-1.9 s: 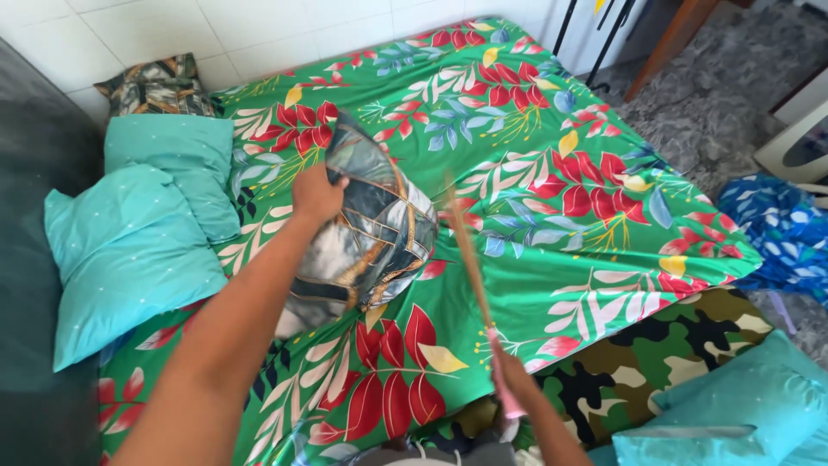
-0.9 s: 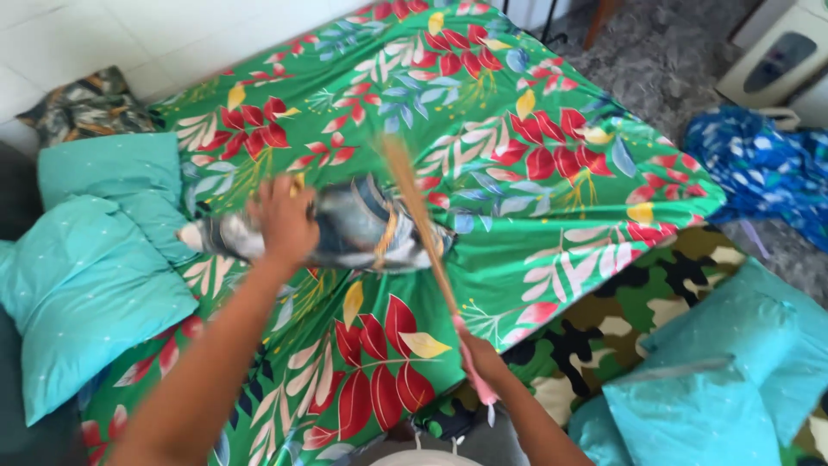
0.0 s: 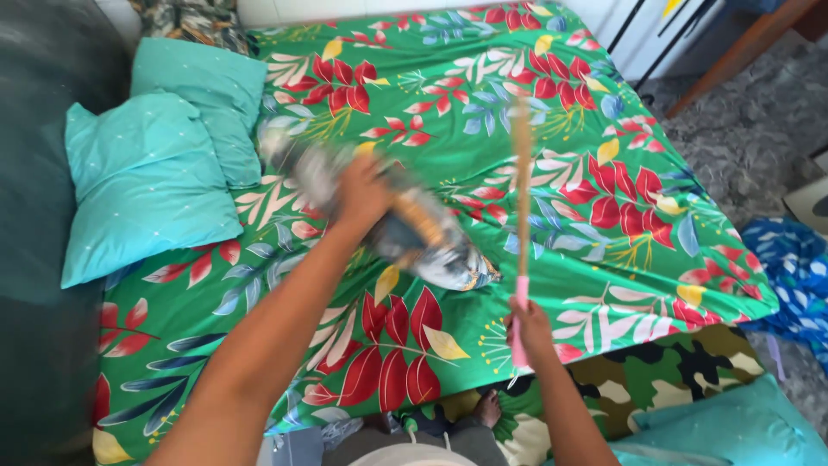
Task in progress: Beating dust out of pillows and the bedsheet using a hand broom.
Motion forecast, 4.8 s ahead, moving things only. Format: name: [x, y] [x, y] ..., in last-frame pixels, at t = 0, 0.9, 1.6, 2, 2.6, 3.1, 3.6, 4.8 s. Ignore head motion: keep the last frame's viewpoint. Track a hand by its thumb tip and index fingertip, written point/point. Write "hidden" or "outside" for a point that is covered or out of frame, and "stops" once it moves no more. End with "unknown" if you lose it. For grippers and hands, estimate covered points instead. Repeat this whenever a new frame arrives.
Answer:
stick hand broom with pink handle: [523, 239] [462, 254] [429, 219] [449, 205] [506, 293] [517, 315] [420, 220] [460, 207]
marble-patterned pillow with gold lines: [382, 214] [372, 242] [374, 251] [368, 251] [370, 270] [367, 264] [351, 233] [392, 262]
left hand: [380, 183]/[379, 164] [294, 271]/[295, 272] [312, 319]/[305, 328] [307, 324]/[303, 331] [295, 273]/[295, 288] [284, 227]/[279, 244] [302, 222]/[299, 196] [314, 314]/[331, 297]
right hand: [511, 299]/[511, 306] [485, 333]/[500, 337] [459, 280]/[475, 283] [465, 254]/[474, 259] [494, 358]/[501, 363] [519, 391]/[520, 381] [451, 290]/[453, 296] [478, 270]/[486, 269]

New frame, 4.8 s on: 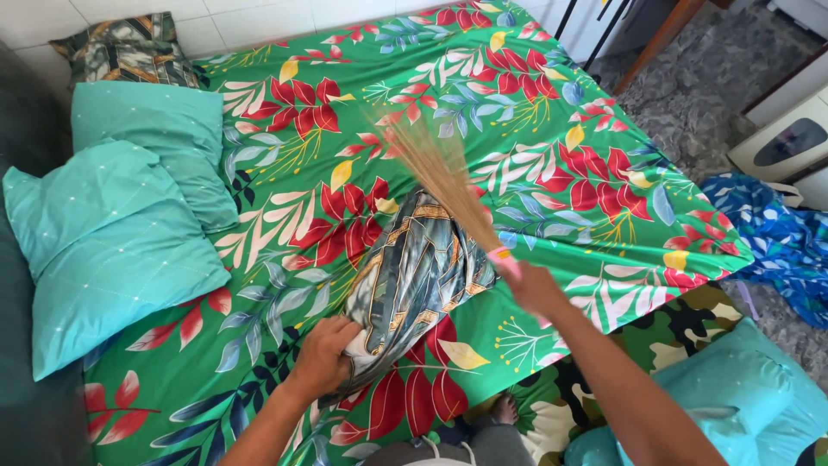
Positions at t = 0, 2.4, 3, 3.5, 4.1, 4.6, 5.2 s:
stick hand broom with pink handle: [468, 214] [545, 172] [472, 258] [545, 286] [572, 146] [403, 158] [425, 158]
marble-patterned pillow with gold lines: [411, 282] [401, 225] [391, 256] [406, 240] [500, 101] [470, 180] [481, 194]
left hand: [342, 353]/[358, 333] [369, 58]/[369, 49] [413, 180]/[389, 172] [416, 164]/[405, 161] [370, 26]/outside [388, 174]/[387, 155] [397, 142]/[388, 127]
right hand: [498, 276]/[503, 273] [547, 257]/[535, 271] [505, 360]/[495, 337] [545, 400]/[539, 387] [560, 247]/[539, 265] [484, 289]/[489, 290] [492, 253]/[495, 256]

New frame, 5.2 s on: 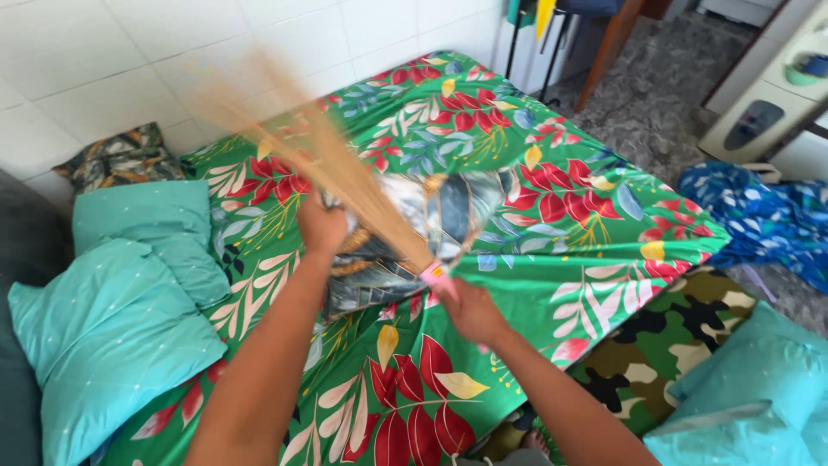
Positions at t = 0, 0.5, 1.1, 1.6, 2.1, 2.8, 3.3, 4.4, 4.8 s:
stick hand broom with pink handle: [371, 210] [374, 195] [422, 228] [425, 272] [421, 278] [405, 288] [429, 284] [382, 242] [426, 253]
marble-patterned pillow with gold lines: [408, 233] [386, 223] [352, 244] [338, 234] [331, 235] [343, 282] [367, 291] [345, 287] [343, 289]
left hand: [341, 200]/[331, 188] [315, 183]/[307, 187] [282, 206]/[272, 210] [253, 215]/[247, 213] [267, 219]/[261, 216] [270, 342]/[261, 349] [341, 237]/[322, 235] [300, 243]/[294, 233] [301, 243]/[289, 234]
right hand: [447, 287]/[454, 290] [438, 282]/[442, 281] [449, 303]/[447, 302] [446, 337]/[447, 346] [447, 349]/[447, 373] [446, 353]/[449, 380] [475, 356]/[483, 386] [444, 339]/[444, 357] [463, 331]/[464, 356]

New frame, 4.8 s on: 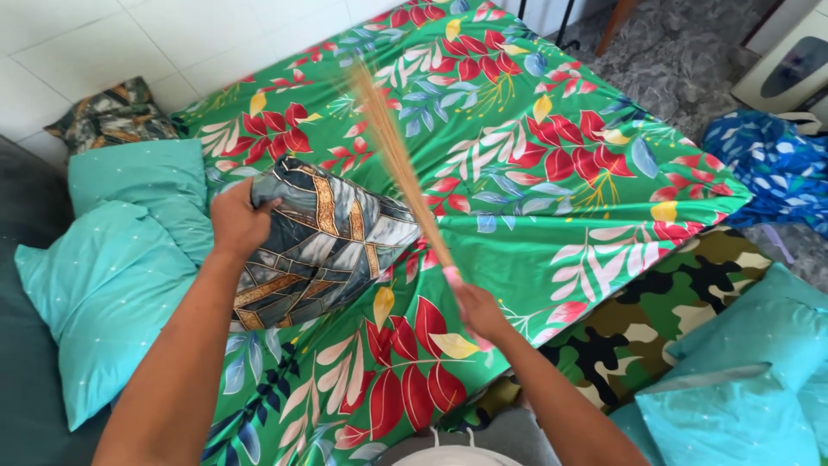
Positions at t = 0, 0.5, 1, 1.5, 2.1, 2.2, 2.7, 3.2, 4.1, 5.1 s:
stick hand broom with pink handle: [417, 207] [391, 199] [486, 219] [397, 380] [372, 316] [367, 267] [387, 293] [388, 273] [322, 350] [387, 286]
marble-patterned pillow with gold lines: [321, 246] [324, 247] [369, 306] [399, 333] [377, 347] [376, 344] [359, 337] [351, 333] [309, 316] [331, 321]
left hand: [281, 201]/[268, 191] [293, 201]/[275, 195] [401, 341]/[406, 330] [409, 412]/[424, 439] [342, 454]/[361, 445] [322, 457]/[343, 454] [275, 453]/[305, 438] [252, 371]/[267, 380] [364, 425]/[320, 415] [333, 356]/[289, 340]
right hand: [456, 285]/[458, 310] [450, 304]/[448, 318] [521, 299]/[522, 320] [483, 370]/[488, 348] [450, 307]/[455, 289] [434, 283]/[447, 269] [465, 297]/[478, 288] [450, 290]/[465, 290] [382, 306]/[385, 281] [463, 323]/[455, 315]

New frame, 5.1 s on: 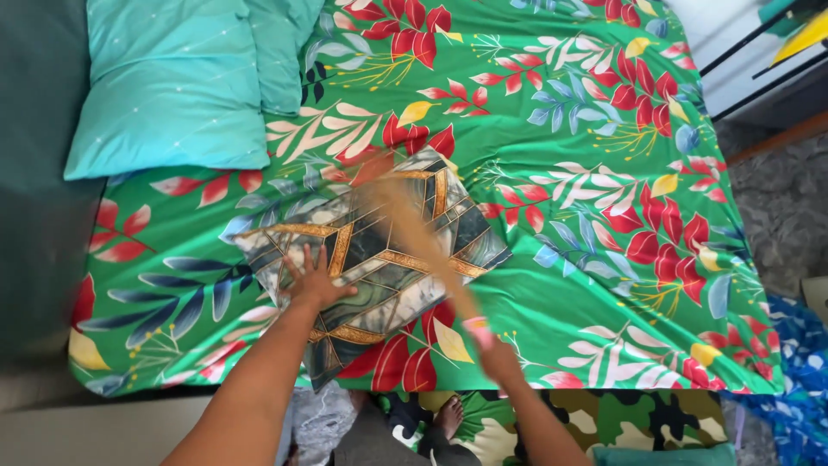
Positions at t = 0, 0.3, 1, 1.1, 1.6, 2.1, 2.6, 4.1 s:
stick hand broom with pink handle: [433, 259] [466, 225] [371, 276] [449, 253] [439, 273] [388, 290] [385, 336] [408, 248]
left hand: [358, 292]/[327, 246] [356, 294]/[315, 243] [357, 299]/[309, 251] [358, 296]/[306, 248] [360, 309]/[305, 270] [363, 340]/[308, 319] [338, 366]/[334, 366] [290, 232]/[264, 223]
right hand: [477, 343]/[474, 329] [490, 318]/[499, 318] [443, 341]/[452, 331] [482, 333]/[491, 327] [476, 369]/[477, 350] [468, 349]/[484, 336] [472, 361]/[486, 346] [460, 337]/[474, 334]

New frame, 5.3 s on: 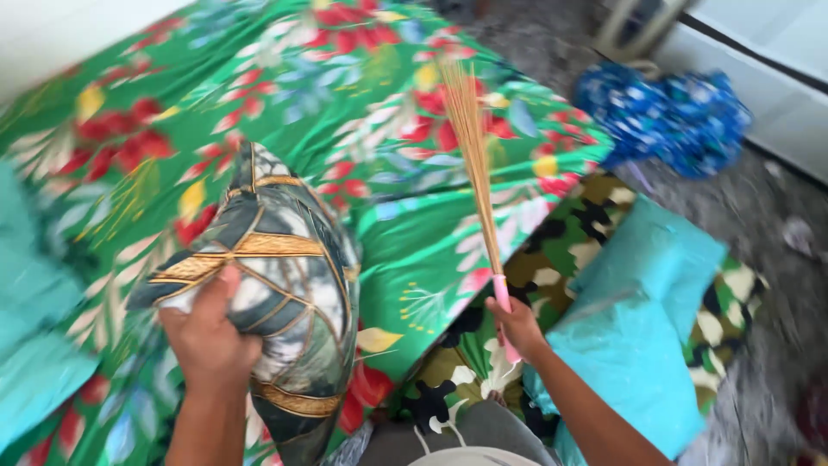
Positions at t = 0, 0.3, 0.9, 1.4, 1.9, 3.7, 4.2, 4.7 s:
stick hand broom with pink handle: [484, 214] [614, 237] outside [669, 267] [332, 305] [405, 191] [579, 155] [216, 409]
marble-patterned pillow with gold lines: [278, 291] [444, 264] [720, 331] [664, 337] [664, 337] [664, 337] [664, 337] hidden
left hand: [223, 273]/[214, 255] [619, 218]/[634, 188] outside [527, 297]/[521, 306] [277, 424]/[264, 422] [376, 371]/[334, 358] [373, 365]/[332, 346] [376, 346]/[351, 333]
right hand: [488, 299]/[496, 314] [609, 330]/[597, 333] outside [661, 341]/[676, 351] [423, 352]/[422, 341] [444, 256]/[457, 254] [572, 206]/[585, 223] [309, 362]/[302, 350]

